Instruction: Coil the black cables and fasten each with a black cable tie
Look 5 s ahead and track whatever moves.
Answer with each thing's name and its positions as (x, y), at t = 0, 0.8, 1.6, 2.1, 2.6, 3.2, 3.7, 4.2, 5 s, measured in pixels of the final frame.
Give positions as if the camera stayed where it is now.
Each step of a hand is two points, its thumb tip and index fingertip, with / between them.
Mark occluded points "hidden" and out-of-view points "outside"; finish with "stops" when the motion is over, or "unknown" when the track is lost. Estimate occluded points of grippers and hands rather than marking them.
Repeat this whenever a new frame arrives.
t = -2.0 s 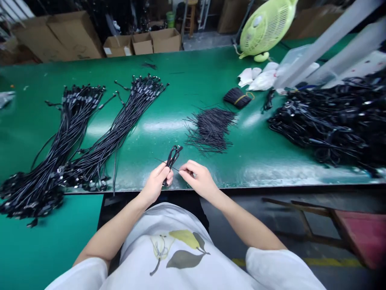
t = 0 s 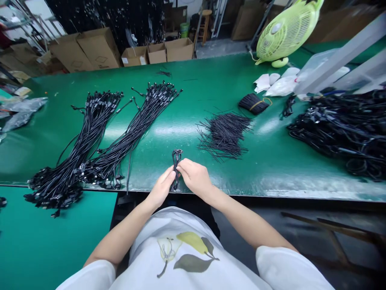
black cable: (176, 168) (269, 138) hidden hidden hidden hidden hidden hidden hidden
black cable: hidden hidden hidden hidden hidden (122, 138) (114, 69) (151, 176) (147, 146)
left hand: (175, 171)/(180, 164) (194, 184)/(194, 176) (120, 157)/(124, 152) (128, 147)/(125, 144) (119, 151)/(121, 150) (77, 151)/(84, 151) (71, 168)/(80, 176) (127, 168)/(139, 163) (101, 158)/(109, 154)
right hand: (178, 167)/(179, 174) (268, 144)/(260, 144) unknown

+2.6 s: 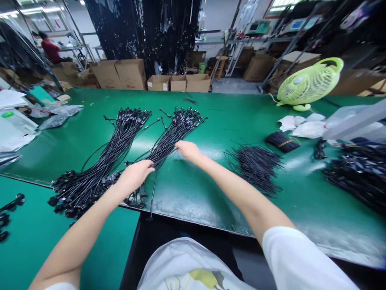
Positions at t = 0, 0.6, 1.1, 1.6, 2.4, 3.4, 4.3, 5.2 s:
black cable: hidden (160, 156) (186, 99) (190, 202) (191, 170) (202, 201) (213, 232) (222, 207)
left hand: (153, 168)/(153, 166) (128, 165)/(129, 164) (119, 182)/(120, 190) (175, 192)/(181, 186) (148, 176)/(155, 173) (206, 208)/(205, 214) (223, 226)/(214, 240) (231, 213)/(224, 221)
right hand: (176, 149)/(174, 151) (184, 149)/(187, 154) unknown

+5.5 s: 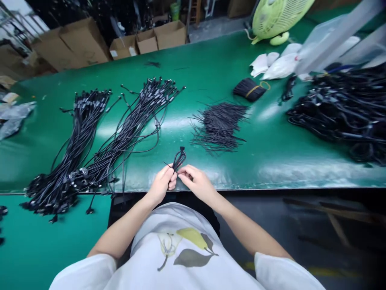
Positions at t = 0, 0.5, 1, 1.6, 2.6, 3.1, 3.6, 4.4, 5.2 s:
black cable: (177, 164) (167, 181) (166, 159) (152, 175) (168, 163) (189, 155) (221, 182) hidden hidden
black cable tie: (172, 168) hidden hidden (154, 171) (169, 165) hidden hidden hidden hidden
left hand: (176, 167)/(180, 165) (166, 181)/(164, 163) (164, 177)/(159, 157) (158, 172)/(164, 176) (173, 162)/(173, 158) (194, 162)/(200, 161) (158, 172)/(157, 160) (112, 155)/(112, 144) outside
right hand: (180, 176)/(178, 177) (167, 185)/(167, 183) (165, 165)/(166, 168) (158, 173)/(162, 176) (182, 170)/(179, 169) (193, 164)/(192, 152) (257, 150)/(251, 143) unknown

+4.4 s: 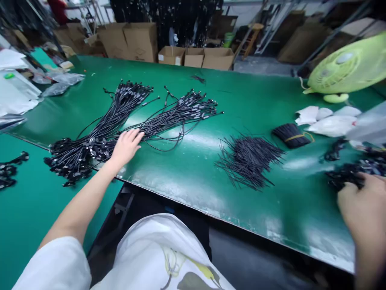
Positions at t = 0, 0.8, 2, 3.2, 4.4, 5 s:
black cable: hidden (81, 84) (247, 138) (185, 200) (191, 202) (186, 217)
left hand: (138, 144)/(142, 135) (5, 77)/(31, 78) (169, 182)/(178, 184) (145, 209)/(150, 212) (181, 190)/(182, 202) (187, 217)/(185, 235)

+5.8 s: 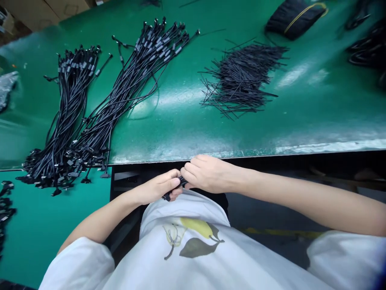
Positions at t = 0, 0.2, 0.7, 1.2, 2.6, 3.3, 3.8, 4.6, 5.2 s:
black cable: (179, 184) (183, 178) (181, 174) (184, 161) (186, 134) (169, 139) (168, 136) (166, 152) (169, 150)
black cable tie: hidden hidden hidden hidden (194, 131) (180, 134) (169, 136) (166, 150) (168, 153)
left hand: (183, 178)/(185, 185) (187, 178)/(181, 188) (185, 164)/(189, 177) (186, 157)/(184, 169) (177, 145)/(184, 139) (169, 151)/(176, 145) (165, 156)/(180, 161) (162, 155)/(172, 149) (173, 162)/(175, 162)
right hand: (182, 188)/(189, 178) (186, 182)/(193, 178) (190, 166)/(191, 170) (191, 158)/(187, 157) (183, 151)/(178, 149) (172, 144)/(174, 149) (172, 140)/(175, 149) (165, 150)/(172, 160) (171, 139)/(175, 144)

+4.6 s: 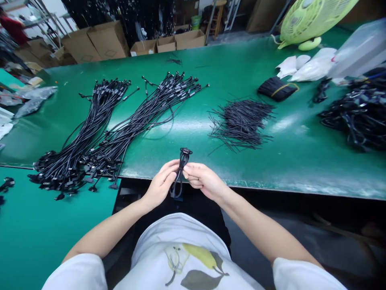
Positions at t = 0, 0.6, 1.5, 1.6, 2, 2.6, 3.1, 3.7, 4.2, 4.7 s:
black cable: (180, 171) (183, 169) (164, 160) (160, 158) (161, 160) (163, 160) (179, 160) (181, 166) (181, 163) (178, 161)
left hand: (177, 173)/(185, 168) (186, 180)/(186, 181) (161, 156)/(169, 158) (158, 153)/(167, 158) (161, 154)/(166, 159) (162, 152)/(168, 160) (179, 168)/(181, 164) (184, 181)/(184, 169) (179, 174)/(183, 168) (176, 169)/(181, 164)
right hand: (181, 168)/(184, 179) (187, 160)/(189, 165) (165, 179)/(165, 164) (163, 177)/(163, 163) (161, 179)/(158, 170) (164, 180)/(158, 182) (181, 157)/(179, 156) (184, 171)/(178, 171) (188, 163)/(184, 166) (179, 174)/(176, 176)

